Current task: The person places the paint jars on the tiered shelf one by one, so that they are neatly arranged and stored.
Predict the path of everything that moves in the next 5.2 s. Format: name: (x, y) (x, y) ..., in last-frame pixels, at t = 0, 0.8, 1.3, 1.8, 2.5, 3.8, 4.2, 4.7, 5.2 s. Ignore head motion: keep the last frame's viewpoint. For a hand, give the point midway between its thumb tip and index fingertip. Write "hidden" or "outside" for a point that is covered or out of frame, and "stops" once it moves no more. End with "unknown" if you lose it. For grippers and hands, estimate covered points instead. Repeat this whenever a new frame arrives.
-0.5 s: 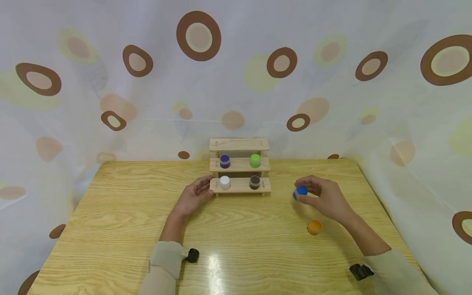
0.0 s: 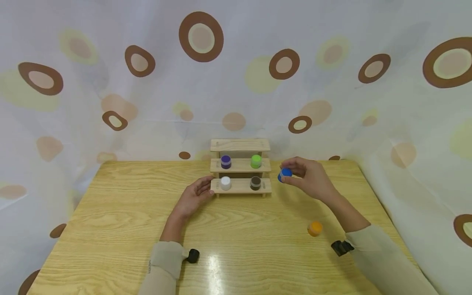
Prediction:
blue paint jar: (285, 175) (262, 156) (245, 147) (234, 140) (229, 142) stops
right hand: (285, 172) (263, 154) (245, 144) (235, 139) (230, 139) (261, 133) (275, 136) (293, 156) (310, 177)

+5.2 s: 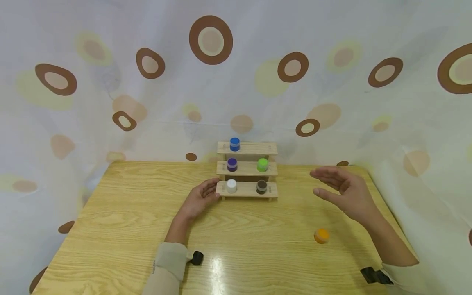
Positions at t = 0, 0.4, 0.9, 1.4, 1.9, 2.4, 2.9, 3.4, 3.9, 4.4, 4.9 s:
orange paint jar: (322, 236) (322, 236) (322, 236) (322, 236) (321, 236) (320, 224) (311, 201) (295, 174) (279, 155) (268, 146) (264, 144)
right hand: (318, 180) (322, 199) (322, 214) (321, 227) (320, 232) (319, 220) (310, 198) (295, 171) (278, 154) (268, 145) (265, 143)

